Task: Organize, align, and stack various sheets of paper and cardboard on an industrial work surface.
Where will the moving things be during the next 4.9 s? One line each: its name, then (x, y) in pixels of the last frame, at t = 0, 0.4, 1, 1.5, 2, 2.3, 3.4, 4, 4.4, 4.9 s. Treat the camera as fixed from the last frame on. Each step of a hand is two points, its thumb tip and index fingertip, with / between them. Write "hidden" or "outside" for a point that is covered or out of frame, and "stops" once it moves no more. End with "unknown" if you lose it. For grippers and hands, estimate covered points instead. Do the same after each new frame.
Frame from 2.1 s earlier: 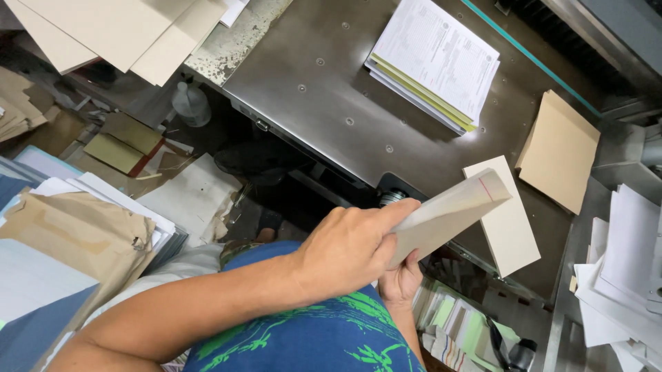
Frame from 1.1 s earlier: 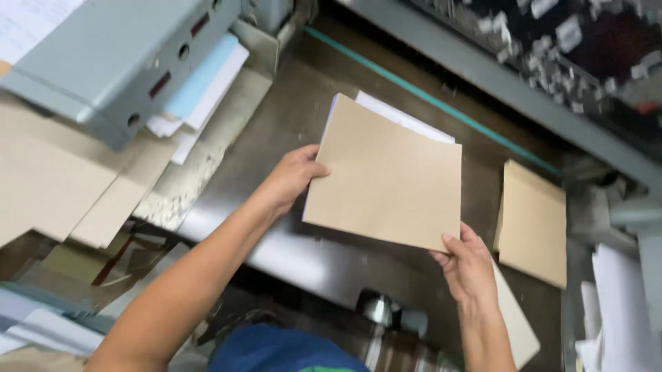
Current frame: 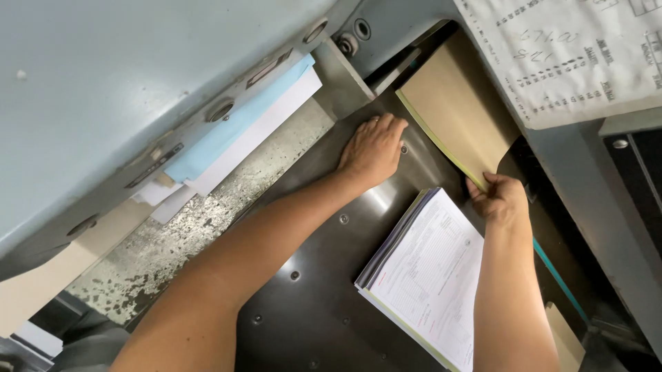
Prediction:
paper stack with brown cover: (460, 105) (456, 102) (458, 102) (447, 120) stops
batch of printed multicolor forms: (432, 274) (432, 274) (432, 274) (432, 274) (432, 274) (432, 274) (432, 274) (449, 272) (443, 268) (421, 337)
left hand: (399, 142)/(398, 123) (401, 143)/(401, 137) (405, 146)/(402, 144) outside/(412, 365) unknown
right hand: (490, 173)/(483, 169) (482, 159)/(477, 158) (495, 150)/(483, 149) (479, 273)/(489, 252) outside outside outside/(472, 371) outside (477, 347)/(460, 322) outside

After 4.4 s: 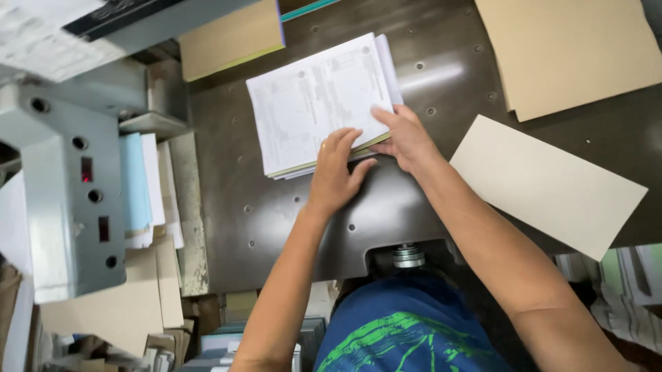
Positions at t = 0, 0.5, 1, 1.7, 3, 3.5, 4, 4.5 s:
batch of printed multicolor forms: (319, 101) (340, 152) (353, 228) (333, 227) (327, 220) stops
left hand: (369, 163)/(357, 133) (263, 219)/(238, 199) (302, 270)/(296, 243) (281, 266)/(270, 247) (387, 277)/(384, 249) (382, 273)/(379, 253) (374, 268)/(372, 241) (386, 286)/(386, 259)
right hand: (381, 110)/(373, 109) (387, 129)/(370, 109) (276, 201)/(280, 206) (551, 98)/(582, 84) (412, 255)/(404, 245) (409, 256)/(405, 243) (409, 267)/(405, 243) (408, 267)/(403, 241)

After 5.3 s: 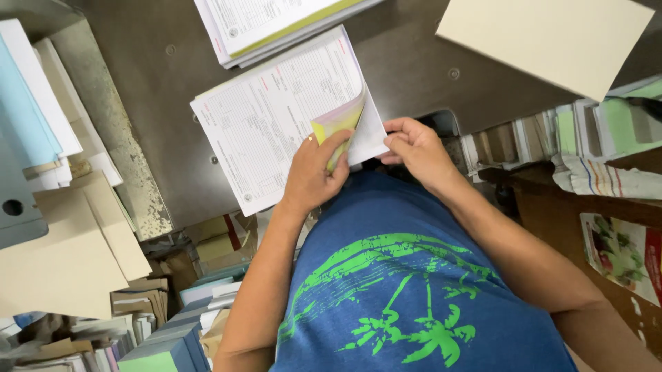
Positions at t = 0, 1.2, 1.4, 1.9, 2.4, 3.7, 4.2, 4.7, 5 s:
batch of printed multicolor forms: (284, 119) (289, 114) (287, 119) (290, 125) (290, 129) (277, 138) (282, 136) (288, 137) (299, 156)
brown cover sheet: outside outside outside outside outside (234, 85) (228, 145) (235, 154) (247, 179)
left hand: (344, 158)/(347, 131) (331, 108)/(332, 116) (327, 114)/(328, 126) (349, 138)/(339, 119) (349, 141)/(339, 121) (209, 139)/(244, 124) (230, 168)/(209, 160) (257, 187)/(226, 176) (241, 185)/(236, 178)
right hand: (389, 137)/(383, 128) (390, 110)/(368, 102) (441, 55)/(438, 39) outside outside (324, 136)/(304, 128) (325, 162)/(316, 139) (355, 130)/(372, 103) (358, 103)/(360, 105)

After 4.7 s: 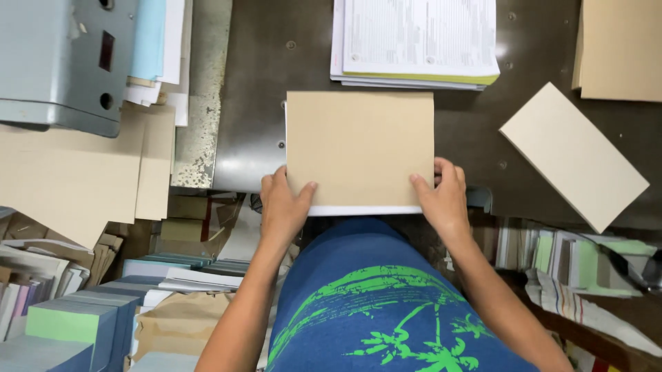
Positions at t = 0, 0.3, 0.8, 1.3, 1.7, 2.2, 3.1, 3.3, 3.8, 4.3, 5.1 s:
batch of printed multicolor forms: (358, 157) (359, 177) (352, 168) (358, 120) (350, 133) (350, 106) (343, 148) (341, 139) (309, 148) (302, 160) (295, 162)
brown cover sheet: (360, 149) (360, 170) (351, 162) (359, 141) (352, 156) (352, 129) (346, 163) (341, 149) (312, 153) (304, 167) (299, 173)
left hand: (312, 186)/(286, 166) (299, 179)/(288, 171) (301, 165)/(299, 169) (299, 166)/(266, 132) (284, 160)/(273, 137) (277, 150)/(268, 135) (283, 186)/(269, 167) (271, 147)/(258, 149) (274, 185)/(240, 176) (295, 217)/(266, 197) (247, 148)/(253, 146)
right hand: (415, 176)/(435, 161) (431, 156)/(425, 159) (409, 154)/(412, 147) (419, 147)/(430, 101) (434, 127)/(426, 103) (425, 117)/(417, 103) (399, 149)/(399, 142) (384, 151)/(379, 145) (358, 174)/(350, 166) (376, 136)/(358, 145) (299, 121)/(301, 111)

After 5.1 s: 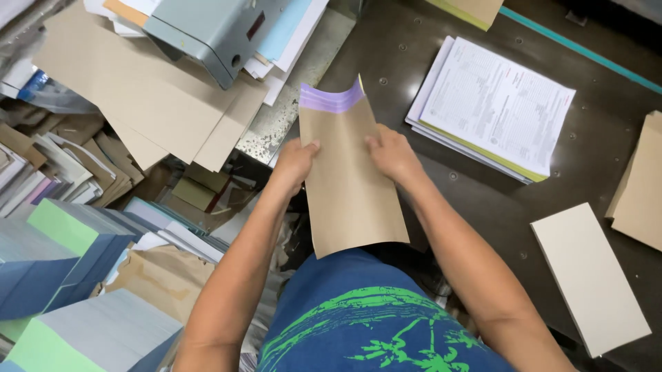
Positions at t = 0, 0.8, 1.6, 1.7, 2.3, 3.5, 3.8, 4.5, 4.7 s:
batch of printed multicolor forms: (350, 170) (377, 107) (376, 122) (376, 120) (383, 118) (379, 135) (330, 124) (358, 163) (354, 163)
brown cover sheet: (352, 180) (376, 131) (375, 142) (375, 140) (381, 134) (379, 148) (331, 131) (357, 163) (352, 164)
left hand: (317, 142)/(320, 143) (323, 126)/(303, 82) (326, 137)/(305, 101) (322, 132)/(316, 109) (334, 134)/(313, 98) (331, 156)/(323, 140) (319, 174)/(314, 178) (328, 194)/(332, 191) (328, 193)/(332, 190)
right hand: (370, 139)/(373, 132) (431, 109)/(434, 73) (433, 120)/(430, 98) (436, 119)/(425, 102) (434, 126)/(431, 105) (419, 142)/(422, 126) (396, 120)/(402, 105) (460, 175)/(453, 171) (439, 203)/(409, 206)

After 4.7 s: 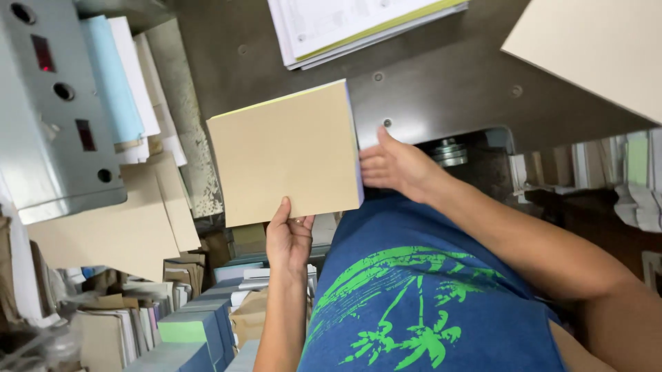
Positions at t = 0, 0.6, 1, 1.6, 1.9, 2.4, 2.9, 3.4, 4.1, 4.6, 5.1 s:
batch of printed multicolor forms: (287, 153) (317, 159) (318, 159) (292, 139) (295, 135) (312, 124) (320, 138) (302, 159) (311, 182) (283, 160) (253, 136)
brown cover sheet: (286, 155) (318, 162) (320, 164) (297, 146) (301, 144) (319, 131) (320, 138) (302, 159) (311, 182) (286, 164) (264, 147)
left hand: (286, 199)/(291, 190) (254, 201)/(252, 188) (267, 172)/(267, 161) (250, 191)/(225, 178) (252, 189)/(233, 181) (262, 187)/(249, 176) (247, 164)/(212, 162) (313, 210)/(282, 206) (260, 192)/(262, 188) (238, 174)/(229, 158) (221, 188)/(195, 171)
right hand: (381, 127)/(362, 149) (367, 129)/(357, 101) (346, 104)/(345, 102) (355, 101)/(359, 67) (358, 98)/(364, 69) (374, 108)/(375, 95) (368, 140)/(364, 127) (369, 149)/(364, 144) (317, 147)/(305, 127) (292, 105)/(288, 101) (293, 97)/(290, 60)

